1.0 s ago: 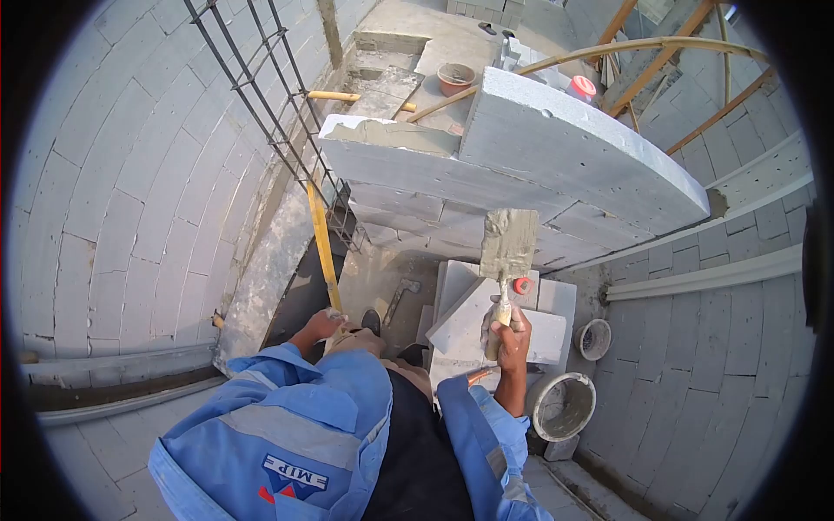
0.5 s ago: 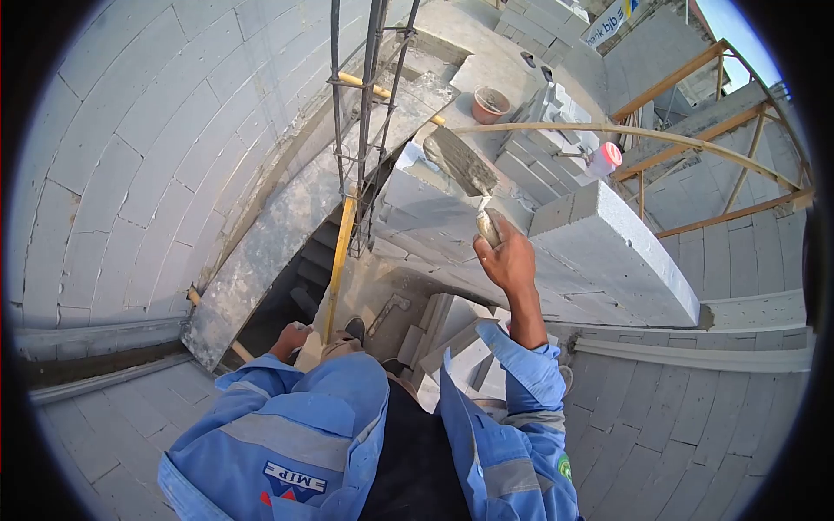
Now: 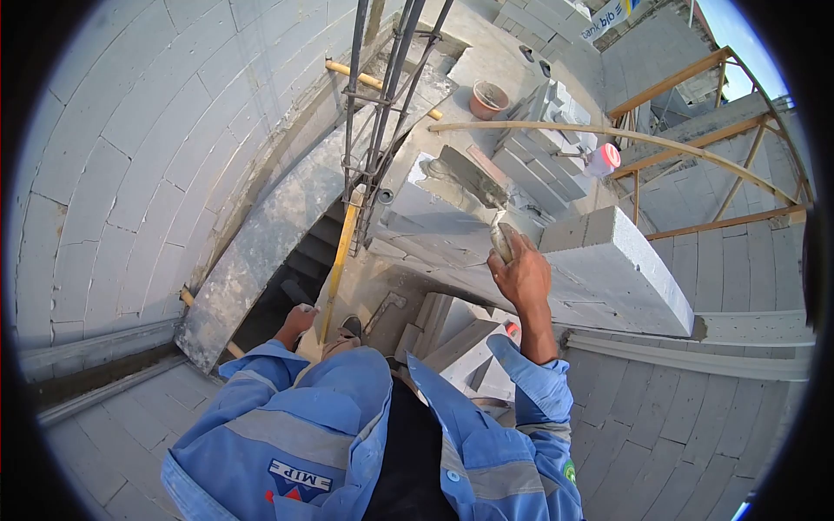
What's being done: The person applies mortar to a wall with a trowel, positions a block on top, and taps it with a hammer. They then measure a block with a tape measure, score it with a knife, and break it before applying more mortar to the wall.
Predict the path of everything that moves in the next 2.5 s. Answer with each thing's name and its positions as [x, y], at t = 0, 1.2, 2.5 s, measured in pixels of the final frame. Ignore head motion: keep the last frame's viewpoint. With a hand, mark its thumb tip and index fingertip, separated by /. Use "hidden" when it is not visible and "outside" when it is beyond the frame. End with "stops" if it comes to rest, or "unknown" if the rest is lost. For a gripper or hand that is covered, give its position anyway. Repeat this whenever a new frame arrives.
mortar trowel with a pale handle: [483, 190] [485, 229] [531, 277]
left hand: [318, 308]/[312, 313] [326, 309]/[318, 313] [337, 300]/[329, 303]
right hand: [497, 256]/[506, 227] [482, 257]/[481, 267] [556, 318]/[531, 298]

